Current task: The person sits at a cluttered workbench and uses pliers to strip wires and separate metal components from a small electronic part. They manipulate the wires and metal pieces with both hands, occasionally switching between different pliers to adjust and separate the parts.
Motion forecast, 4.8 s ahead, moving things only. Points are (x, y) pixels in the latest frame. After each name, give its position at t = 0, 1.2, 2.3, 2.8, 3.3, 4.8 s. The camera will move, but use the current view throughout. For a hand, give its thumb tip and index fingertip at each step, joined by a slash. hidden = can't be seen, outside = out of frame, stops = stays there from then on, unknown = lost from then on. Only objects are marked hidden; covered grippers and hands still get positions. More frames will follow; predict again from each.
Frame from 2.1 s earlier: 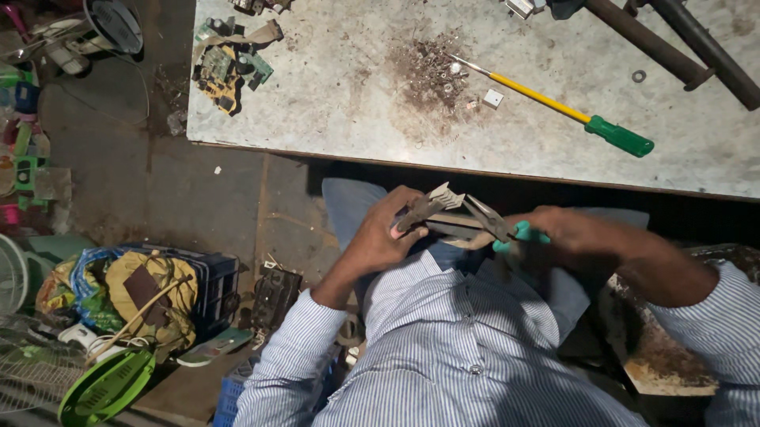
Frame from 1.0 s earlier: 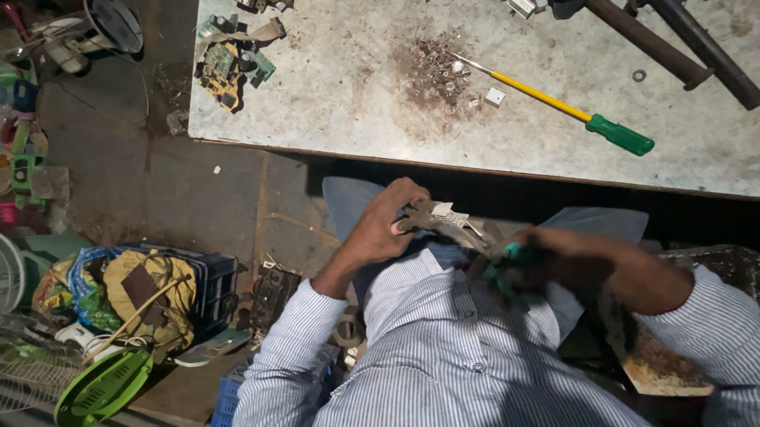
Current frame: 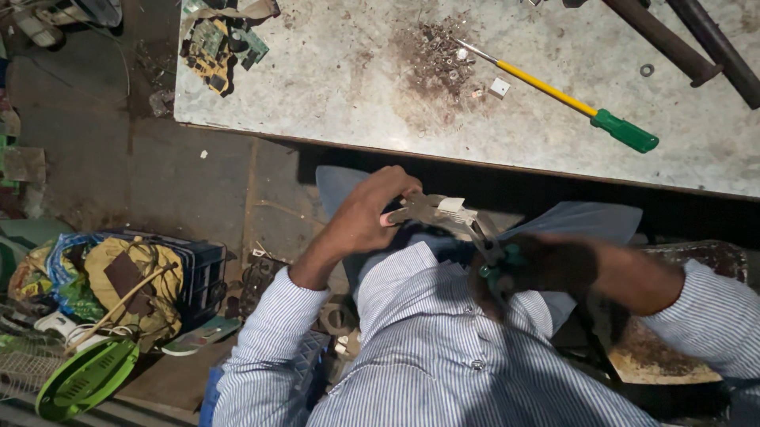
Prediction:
pink-handled combination pliers: (413, 210) (413, 203) (413, 200) (414, 199) (418, 202) (409, 240)
teal-handled needle-nose pliers: (490, 248) (483, 232) (499, 237) (502, 237) (510, 248) (488, 300)
small finned metal heat sink: (456, 210) (451, 181) (456, 191) (459, 194) (463, 208) (443, 273)
left hand: (409, 214)/(414, 189) (413, 224)/(411, 192) (397, 202)/(398, 182) (395, 204)/(395, 177) (388, 196)/(392, 169) (405, 211)/(403, 192)
right hand: (506, 286)/(485, 299) (484, 260)/(476, 260) (494, 262)/(475, 266) (499, 265)/(482, 267) (515, 276)/(495, 269) (510, 336)/(489, 313)

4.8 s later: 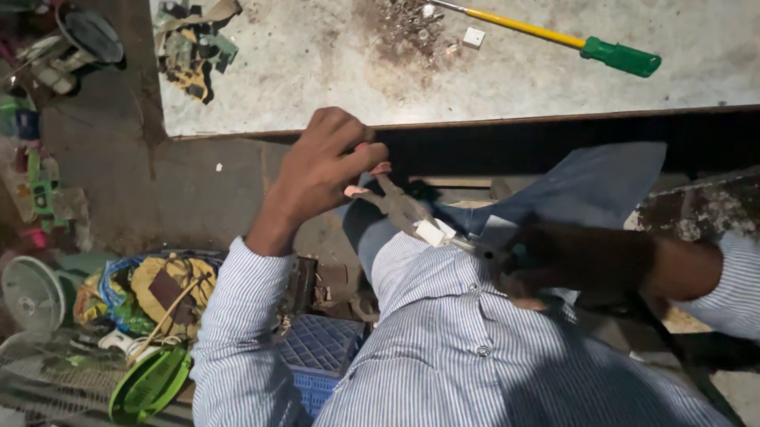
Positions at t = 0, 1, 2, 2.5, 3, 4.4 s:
pink-handled combination pliers: (393, 204) (407, 196) (411, 153) (412, 151) (401, 181) (388, 176)
teal-handled needle-nose pliers: (489, 255) (532, 207) (497, 108) (503, 111) (488, 200) (454, 230)
small finned metal heat sink: (435, 232) (444, 167) (440, 116) (445, 116) (444, 166) (415, 188)
left hand: (385, 174)/(378, 155) (414, 220)/(402, 187) (414, 177)/(399, 145) (408, 174)/(391, 143) (389, 206)/(391, 173) (381, 169)/(381, 152)
right hand: (514, 288)/(494, 268) (524, 238)/(511, 209) (526, 130)/(495, 69) (534, 130)/(503, 68) (518, 233)/(488, 188) (472, 260)/(443, 268)

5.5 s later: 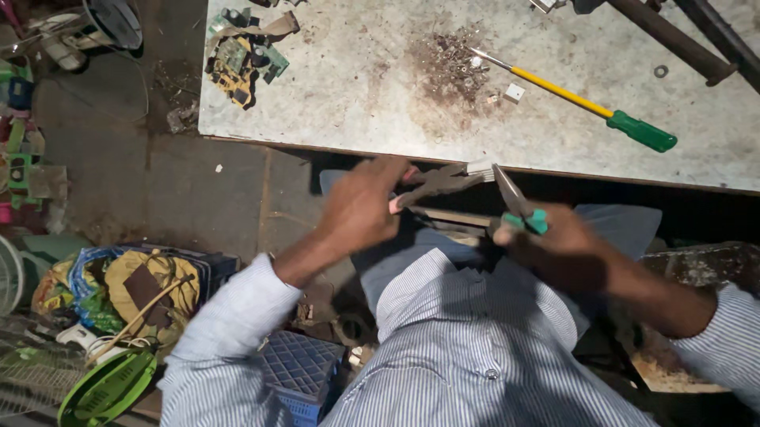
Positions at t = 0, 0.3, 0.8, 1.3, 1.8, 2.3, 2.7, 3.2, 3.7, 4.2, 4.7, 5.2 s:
pink-handled combination pliers: (433, 184) (438, 187) (439, 194) (436, 204) (437, 208) (434, 203) (432, 203) (437, 210) (436, 215) stops
teal-handled needle-nose pliers: (518, 205) (477, 228) (509, 197) (514, 227) (515, 240) (507, 256) (507, 256) (509, 259) (509, 269) (504, 270) stops
small finned metal heat sink: (481, 171) (462, 144) (471, 157) (471, 188) (470, 204) (464, 213) (463, 214) (472, 219) (472, 228) stops
left hand: (399, 205)/(408, 174) (447, 222)/(438, 195) (445, 234)/(433, 198) (432, 222)/(429, 191) (428, 215)/(435, 189) (425, 202)/(434, 182) (420, 202)/(428, 182) (421, 209)/(434, 189) (424, 213)/(433, 192) (426, 217)/(436, 198) stops
right hand: (500, 236)/(509, 238) (495, 226)/(494, 209) (497, 217)/(503, 218) (515, 251)/(486, 255) (538, 274)/(496, 278) (524, 287)/(496, 300) (527, 284)/(502, 302) (539, 255)/(510, 294) (528, 303)/(500, 303) (525, 317)/(481, 313) (524, 312)/(470, 301) (522, 313)/(472, 314)

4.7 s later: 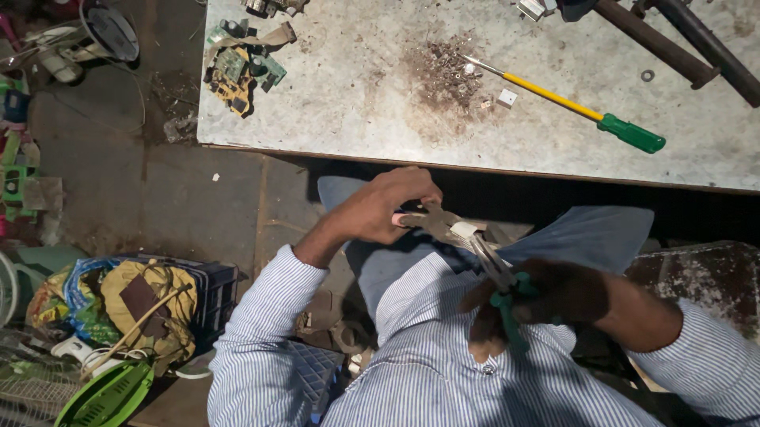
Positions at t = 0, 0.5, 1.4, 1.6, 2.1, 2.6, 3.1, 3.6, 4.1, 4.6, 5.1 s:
pink-handled combination pliers: (431, 222) (431, 223) (436, 213) (444, 206) (463, 211) (447, 177) (446, 186) (447, 192) (441, 196) (440, 201) (442, 207)
teal-handled needle-nose pliers: (500, 274) (500, 277) (513, 255) (537, 235) (549, 170) (514, 194) (524, 173) (524, 181) (526, 184) (548, 179) (554, 171)
small finned metal heat sink: (464, 231) (465, 235) (481, 222) (491, 198) (489, 168) (470, 132) (472, 145) (474, 154) (471, 163) (471, 178) (475, 187)
left hand: (421, 222)/(431, 201) (417, 222)/(428, 202) (408, 211)/(418, 191) (417, 213)/(425, 192) (466, 246)/(467, 236) (459, 220)/(443, 201) (459, 228)/(439, 203) (456, 229)/(438, 198) (449, 224)/(438, 191) (449, 221)/(438, 189) (443, 223)/(436, 193)
right hand: (521, 314)/(467, 304) (520, 315)/(470, 317) (517, 296)/(520, 307) (531, 271)/(533, 277) (573, 164)/(582, 158) (544, 205)/(533, 174) (528, 188)/(526, 168) (513, 204)/(509, 196) (553, 206)/(531, 143) (589, 156)/(574, 118) (599, 138)/(581, 103)

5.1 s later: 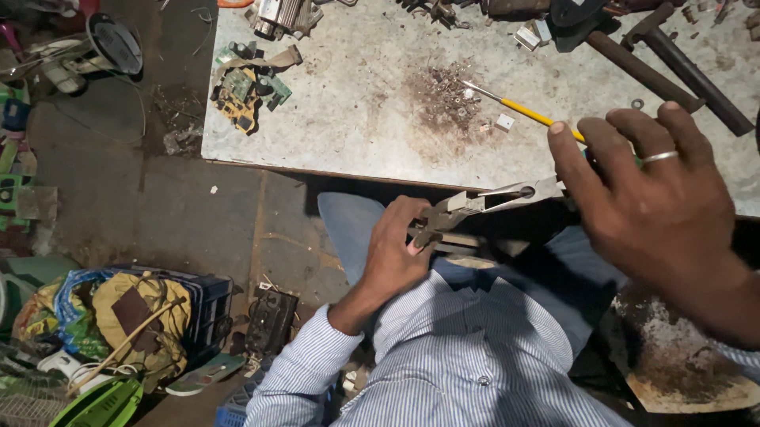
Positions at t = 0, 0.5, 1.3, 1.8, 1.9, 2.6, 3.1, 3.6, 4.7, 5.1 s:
pink-handled combination pliers: (435, 222) (427, 217) (424, 219) (420, 220) (419, 220) (419, 216) (420, 211) (428, 201) (409, 193) (408, 192)
teal-handled needle-nose pliers: (540, 191) (532, 212) (519, 245) (529, 246) (529, 244) (522, 245) (515, 240) (492, 216) (494, 189) (490, 167)
small finned metal heat sink: (465, 204) (451, 195) (455, 205) (462, 211) (461, 212) (461, 207) (457, 200) (450, 175) (408, 144) (408, 144)
left hand: (435, 237)/(428, 208) (438, 235)/(427, 206) (413, 226)/(411, 205) (404, 220)/(396, 200) (404, 221)/(396, 200) (407, 213)/(397, 197) (405, 214)/(397, 193) (421, 218)/(409, 199) (436, 225)/(427, 216) (434, 224)/(424, 214)
right hand: (582, 161)/(565, 128) (557, 238)/(528, 189) (543, 281)/(517, 277) (544, 278)/(543, 282) (545, 272)/(546, 284) (546, 282)/(524, 296) (507, 264)/(506, 285) (474, 243)/(481, 239) (490, 198)/(493, 181) (480, 187)/(487, 180)

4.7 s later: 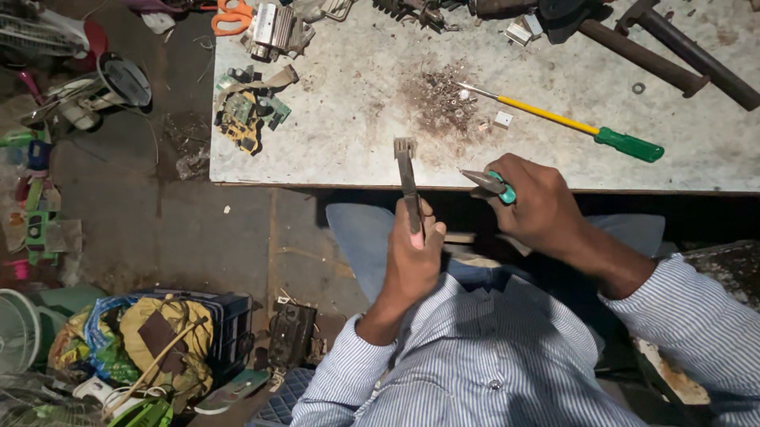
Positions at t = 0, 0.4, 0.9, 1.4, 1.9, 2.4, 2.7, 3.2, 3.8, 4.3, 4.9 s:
pink-handled combination pliers: (411, 196) (409, 195) (405, 197) (404, 208) (426, 213) (428, 218) (427, 218) (422, 215) (421, 210) (423, 197) (419, 201)
teal-handled needle-nose pliers: (494, 185) (490, 163) (532, 136) (546, 145) (515, 215) (492, 229) (495, 233) (499, 237) (505, 237) (490, 223) (474, 232)
small finned metal heat sink: (405, 148) (405, 148) (402, 153) (406, 168) (441, 181) (448, 190) (450, 195) (453, 201) (454, 196) (450, 174) (428, 169)
left hand: (440, 225)/(430, 217) (437, 225)/(427, 216) (432, 229)/(423, 221) (430, 239)/(422, 230) (437, 235)/(424, 216) (429, 231)/(418, 211) (422, 230)/(413, 209) (408, 223)/(403, 207) (408, 215)/(400, 199) (411, 211)/(401, 189) (433, 210)/(415, 189)
right hand: (491, 194)/(492, 177) (480, 184)/(487, 177) (555, 158)/(557, 143) (574, 151)/(576, 147) (516, 240)/(509, 240) (490, 255)/(489, 263) (503, 262)/(491, 263) (508, 273)/(511, 284) (490, 275)/(503, 286) (463, 272)/(482, 255) (469, 263)/(459, 248)

